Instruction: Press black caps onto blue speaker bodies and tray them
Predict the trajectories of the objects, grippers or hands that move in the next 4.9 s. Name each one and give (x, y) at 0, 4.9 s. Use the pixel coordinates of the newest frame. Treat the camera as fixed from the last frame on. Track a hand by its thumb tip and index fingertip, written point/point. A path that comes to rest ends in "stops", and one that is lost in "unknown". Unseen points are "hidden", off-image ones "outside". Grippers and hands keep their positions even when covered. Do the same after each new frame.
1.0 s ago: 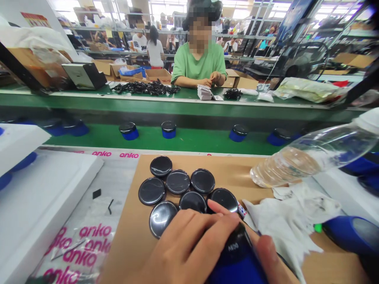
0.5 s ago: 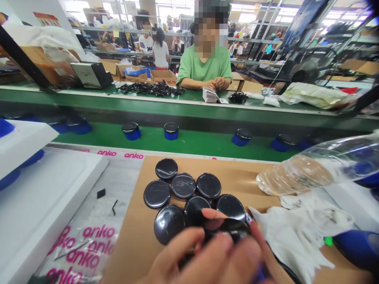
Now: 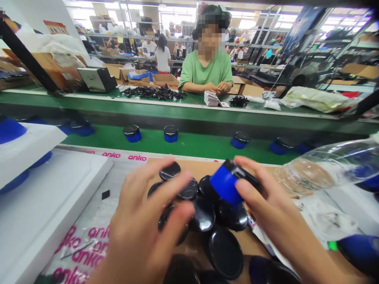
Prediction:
blue speaker with black cap: (230, 181) (174, 138)
blue speaker with black cap: (170, 170) (218, 240)
right hand: (230, 174)/(225, 162) (253, 228)/(237, 203)

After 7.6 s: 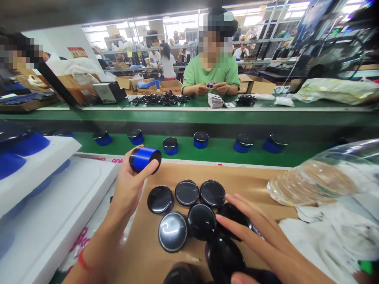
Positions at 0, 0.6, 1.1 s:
blue speaker with black cap: (145, 160) (160, 152) (139, 141)
left hand: (158, 160)/(144, 147) (177, 160)/(159, 135) (149, 138)/(140, 129)
right hand: (231, 263)/(218, 221) (224, 252)/(216, 202) (236, 256)/(225, 234)

